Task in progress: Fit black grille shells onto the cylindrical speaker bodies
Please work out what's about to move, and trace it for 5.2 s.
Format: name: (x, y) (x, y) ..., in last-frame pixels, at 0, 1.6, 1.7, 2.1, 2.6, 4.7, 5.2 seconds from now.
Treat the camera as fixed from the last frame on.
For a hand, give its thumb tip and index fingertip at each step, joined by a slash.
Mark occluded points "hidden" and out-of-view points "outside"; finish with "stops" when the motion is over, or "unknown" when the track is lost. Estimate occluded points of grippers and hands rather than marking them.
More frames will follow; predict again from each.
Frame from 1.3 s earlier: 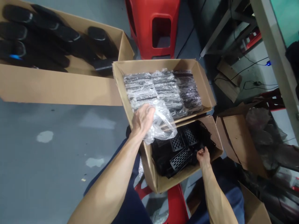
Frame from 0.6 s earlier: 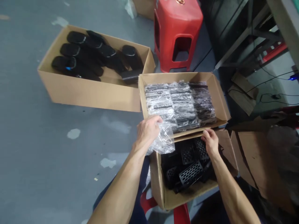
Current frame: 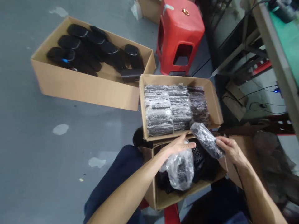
bunch of crumpled clear plastic bags: (179, 167) outside outside outside outside hidden outside
black grille shell: (207, 141) (213, 214) (216, 212) outside outside (198, 217) outside
clear plastic bag: (206, 139) (208, 204) (212, 203) (214, 221) (200, 217) (194, 202) (207, 207)
left hand: (198, 146)/(194, 140) outside outside outside (174, 204)/(177, 190) unknown
right hand: (214, 141)/(212, 142) (212, 209)/(210, 191) (208, 209)/(207, 196) (207, 216)/(205, 211) (218, 209)/(213, 204) (208, 204)/(201, 201) (222, 211)/(217, 201)

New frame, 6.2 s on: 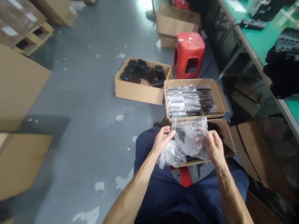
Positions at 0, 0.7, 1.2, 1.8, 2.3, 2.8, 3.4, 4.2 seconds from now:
bunch of crumpled clear plastic bags: (171, 154) (161, 119) (151, 116) (156, 121) (155, 120) (157, 118) (179, 153) (181, 154)
black grille shell: hidden hidden hidden hidden (189, 109) (188, 109) (193, 129) (207, 152)
clear plastic bag: hidden hidden hidden hidden (189, 109) (188, 108) (194, 127) (207, 154)
left hand: (174, 132)/(170, 127) (151, 121)/(150, 117) (145, 113)/(143, 120) (149, 122)/(151, 119) (148, 118)/(149, 119) (151, 117)/(151, 118) (186, 127)/(189, 131) (202, 147)/(198, 147)
right hand: (205, 132)/(204, 138) (182, 112)/(183, 112) (181, 111)/(183, 112) (176, 132)/(176, 131) (181, 119)/(181, 120) (184, 110)/(185, 111) (184, 154)/(185, 156) (210, 140)/(205, 137)

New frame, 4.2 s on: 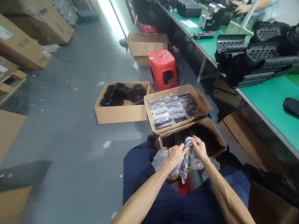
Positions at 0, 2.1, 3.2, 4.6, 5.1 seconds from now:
bunch of crumpled clear plastic bags: (167, 163) (189, 169) (179, 163) (179, 164) (186, 165)
black grille shell: (191, 152) (192, 132) (205, 147) (190, 137) (197, 142)
clear plastic bag: (191, 154) (192, 132) (203, 143) (190, 135) (196, 141)
left hand: (187, 149)/(184, 150) (194, 140)/(193, 145) (182, 142)/(179, 144) (187, 144)/(185, 146) (194, 148)/(192, 148)
right hand: (192, 140)/(189, 139) (197, 139)/(197, 143) unknown

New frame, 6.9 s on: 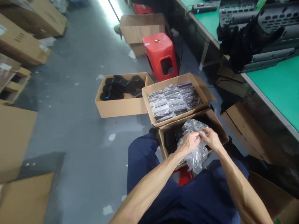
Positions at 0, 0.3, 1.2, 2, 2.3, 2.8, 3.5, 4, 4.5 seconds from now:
bunch of crumpled clear plastic bags: (194, 156) (186, 165) (157, 140) (159, 136) (161, 141) (162, 143) (167, 162) (171, 164) (185, 171)
black grille shell: hidden hidden (190, 130) (203, 117) (208, 115) (209, 119) (209, 119) (209, 119) hidden
black grille shell: hidden hidden hidden (159, 114) (159, 114) (155, 114) (163, 130) (189, 138) (196, 139)
clear plastic bag: hidden hidden hidden (159, 114) (159, 114) (155, 114) (163, 131) (188, 137) (194, 140)
left hand: (200, 139)/(201, 140) (193, 144)/(190, 150) (155, 133)/(156, 132) (155, 128)/(155, 124) (159, 131)/(161, 134) (163, 136)/(169, 133) (173, 132)/(175, 137) (174, 150)/(176, 145) (191, 146)/(192, 148)
right hand: (201, 132)/(203, 135) (203, 125)/(202, 129) (191, 135)/(190, 126) (202, 119)/(204, 117) (205, 119)/(206, 115) (164, 117)/(164, 114) (176, 135)/(182, 138) (199, 135)/(200, 137) (207, 137)/(208, 141)

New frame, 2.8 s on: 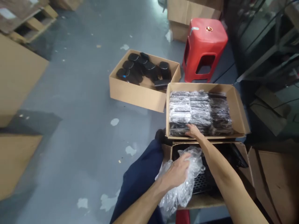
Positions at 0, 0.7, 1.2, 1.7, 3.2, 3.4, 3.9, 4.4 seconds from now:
bunch of crumpled clear plastic bags: (180, 184) outside outside outside outside outside outside hidden
black grille shell: (180, 129) (210, 212) outside outside outside hidden hidden hidden
clear plastic bag: (180, 129) (209, 215) outside outside outside outside outside outside
left hand: (183, 172)/(191, 169) (204, 184)/(201, 186) (196, 210)/(199, 201) outside (230, 223)/(221, 221) outside outside unknown
right hand: (185, 131)/(186, 127) (213, 202)/(216, 201) (253, 222)/(245, 215) outside outside/(252, 211) outside/(246, 206) outside outside/(258, 222)

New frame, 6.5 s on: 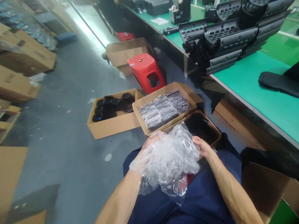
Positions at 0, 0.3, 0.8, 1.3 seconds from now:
clear plastic bag: (184, 142) (192, 140) (196, 136) (197, 118)
left hand: (165, 137)/(164, 140) (164, 141)/(162, 137) (162, 138)/(160, 144) (157, 136)/(156, 144)
right hand: (193, 141)/(193, 140) (201, 131)/(201, 131) (202, 122)/(201, 123) (204, 111)/(203, 112)

